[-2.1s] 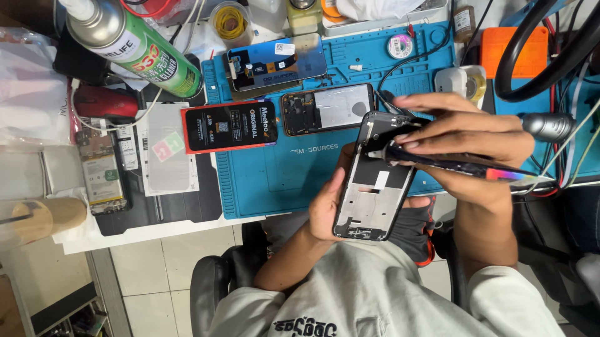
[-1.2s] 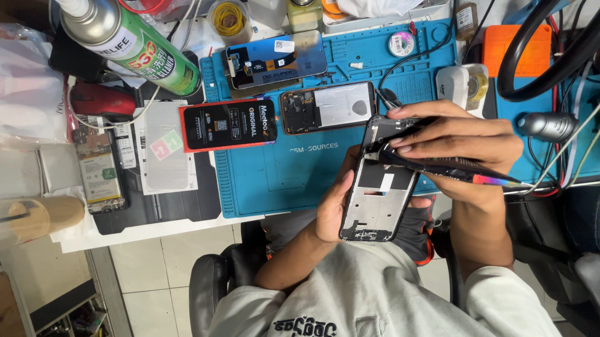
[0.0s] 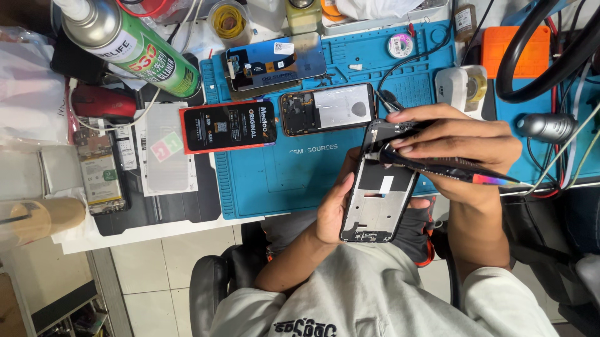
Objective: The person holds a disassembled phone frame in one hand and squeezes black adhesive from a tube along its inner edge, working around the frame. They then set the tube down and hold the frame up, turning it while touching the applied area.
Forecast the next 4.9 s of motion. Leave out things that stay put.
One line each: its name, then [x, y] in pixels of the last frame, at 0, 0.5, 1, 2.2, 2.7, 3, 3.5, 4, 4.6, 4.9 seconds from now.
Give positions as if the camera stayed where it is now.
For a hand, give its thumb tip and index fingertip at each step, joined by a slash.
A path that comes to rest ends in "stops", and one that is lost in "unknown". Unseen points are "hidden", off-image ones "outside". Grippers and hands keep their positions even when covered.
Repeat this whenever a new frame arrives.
left hand: [350, 171]/[376, 140] [350, 172]/[377, 141] [350, 172]/[377, 147] [351, 171]/[376, 145] [351, 174]/[377, 151] [351, 174]/[376, 151] [350, 174]/[376, 144] [352, 174]/[376, 152] [351, 176]/[374, 152] [352, 176]/[375, 147]
right hand: [413, 162]/[410, 143] [412, 158]/[411, 139] [421, 165]/[415, 142] [407, 151]/[415, 136] [411, 157]/[416, 139] [408, 153]/[416, 138] [404, 145]/[419, 136] [406, 145]/[419, 136] [401, 141]/[421, 135] [401, 139]/[420, 135]

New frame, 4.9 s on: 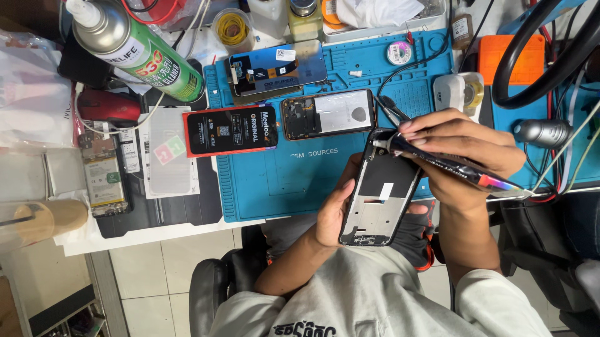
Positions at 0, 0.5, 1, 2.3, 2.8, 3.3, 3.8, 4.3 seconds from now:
black and silver phone frame: [382, 187] [382, 188] [382, 187] [381, 190] [375, 176] [378, 183] stops
black Meetoo adhesive tube: [452, 167] [455, 164] [456, 166] [453, 176] [447, 203] [408, 202] stops
left hand: [352, 179]/[375, 152] [352, 181]/[376, 152] [352, 179]/[378, 155] [353, 181]/[376, 157] [329, 156]/[358, 118] [336, 166]/[369, 134] stops
right hand: [400, 143]/[419, 140] [400, 140]/[424, 139] [401, 142]/[424, 139] [411, 143]/[430, 143] [417, 187]/[435, 165] [373, 181]/[387, 171] stops

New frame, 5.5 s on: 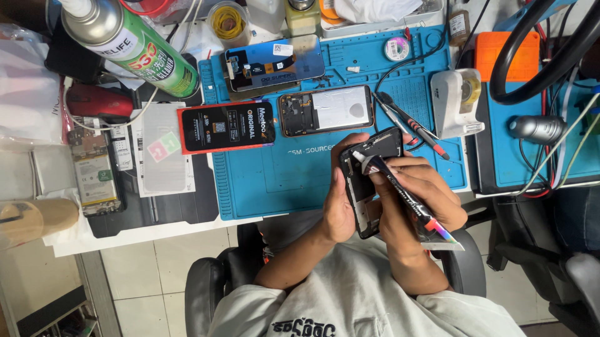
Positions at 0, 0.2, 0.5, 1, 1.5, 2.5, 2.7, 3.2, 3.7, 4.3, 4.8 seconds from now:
black and silver phone frame: [375, 183] [375, 183] [375, 183] [373, 183] [373, 182] [372, 183] [371, 183] [371, 183] [371, 183] [360, 188] [372, 186]
black Meetoo adhesive tube: [407, 198] [407, 199] [407, 199] [406, 200] [409, 198] [402, 202] [402, 201] [402, 201] [399, 202] [519, 198] [525, 192]
left hand: [334, 169]/[365, 137] [332, 169]/[365, 136] [331, 169]/[365, 137] [329, 171]/[363, 135] [330, 168]/[364, 135] [329, 171]/[362, 136] [329, 171]/[361, 137] [329, 171]/[360, 137] [327, 170]/[359, 139] [306, 158]/[336, 120] [346, 197]/[323, 145]
right hand: [375, 174]/[389, 172] [375, 176]/[389, 173] [375, 174]/[390, 173] [374, 174]/[389, 175] [377, 173]/[393, 172] [371, 178]/[386, 177] [373, 174]/[387, 174] [374, 176]/[388, 174] [370, 178]/[384, 176] [493, 173]/[511, 166] [506, 167]/[519, 152]

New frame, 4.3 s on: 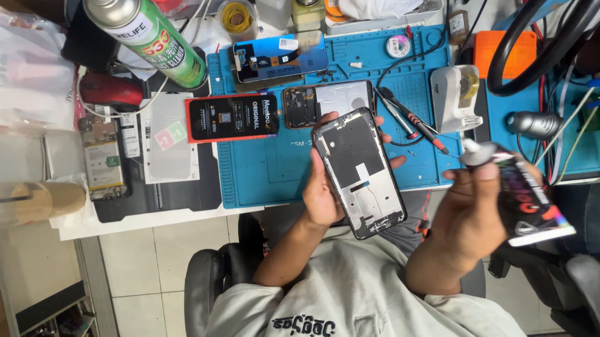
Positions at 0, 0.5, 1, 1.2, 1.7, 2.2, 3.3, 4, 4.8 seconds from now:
black and silver phone frame: [360, 173] [373, 172] [340, 166] [335, 160] stops
black Meetoo adhesive tube: [517, 192] [530, 201] [516, 177] [476, 153] [507, 146] [506, 124] [456, 113] [451, 121] [443, 157]
small white tube cap: [356, 65] [356, 65] [356, 65] [356, 65] [356, 65] [352, 66] [389, 127] [381, 135] [367, 136]
left hand: [309, 149]/[339, 113] [347, 187]/[325, 136] [321, 185]/[278, 132] [308, 184]/[282, 121] [334, 106]/[338, 89] [343, 64]/[346, 61] [373, 156]/[385, 138] [374, 161]/[381, 144] [366, 162]/[376, 151]
right hand: [492, 167]/[509, 161] [505, 162]/[518, 148] [493, 139]/[500, 122] [456, 129]/[455, 109] [480, 146]/[460, 138] [450, 136]/[438, 122] [444, 158]/[426, 124] [438, 163]/[427, 129] [385, 164]/[409, 147]

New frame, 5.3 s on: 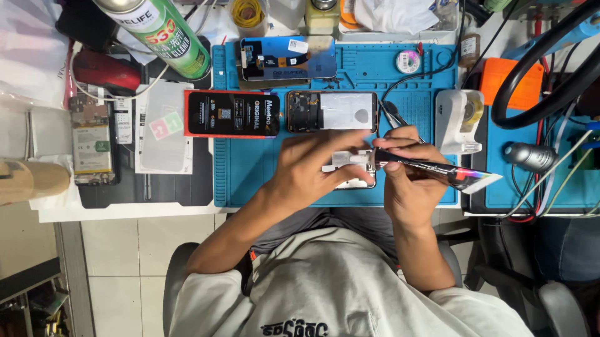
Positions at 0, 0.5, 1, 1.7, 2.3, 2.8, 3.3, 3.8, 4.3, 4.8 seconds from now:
black and silver phone frame: [333, 167] [333, 167] [337, 169] [336, 243] [327, 243] [328, 249] [333, 252] [334, 262] [333, 268] [337, 273]
black Meetoo adhesive tube: [431, 169] [429, 91] [384, 67] stops
small white tube cap: [360, 159] [372, 90] [349, 68] stops
left hand: [364, 169]/[361, 141] [346, 148]/[339, 105] [307, 197]/[290, 130] [316, 157]/[392, 177] [307, 151]/[384, 168] [314, 161]/[384, 181] [316, 172]/[389, 187] [324, 178]/[387, 196] [326, 177]/[395, 204] [333, 180]/[401, 209]
right hand: [387, 162]/[396, 153] [401, 89]/[410, 84] [418, 76]/[401, 79] [434, 240]/[424, 154] [403, 258]/[398, 178] [400, 266]/[395, 184] [437, 288]/[429, 194] [404, 274]/[403, 198] [424, 285]/[411, 210] [432, 299]/[426, 219]

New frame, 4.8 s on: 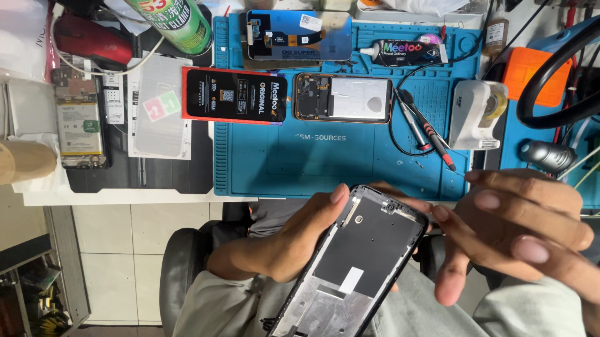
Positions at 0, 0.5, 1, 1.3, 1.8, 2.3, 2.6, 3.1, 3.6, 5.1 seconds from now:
black and silver phone frame: [346, 273] [347, 284] [354, 286] [356, 282] [352, 253] [358, 153] [357, 145] [362, 154] [362, 159] [369, 163]
left hand: [345, 176]/[413, 208] [323, 199]/[398, 205] [330, 220]/[403, 210] [331, 215]/[406, 204] [326, 178]/[399, 170] [341, 87]/[394, 78] [341, 89]/[388, 70] [352, 98]/[397, 76] [351, 104]/[398, 78] [354, 91]/[400, 82]
right hand: [437, 298]/[437, 218] [495, 336]/[468, 221] [465, 299]/[449, 200] [451, 317]/[432, 220] [432, 271]/[425, 178] [394, 182]/[411, 100] [399, 205]/[399, 126] [403, 225]/[400, 141] [400, 225]/[399, 138] [406, 228]/[408, 140]

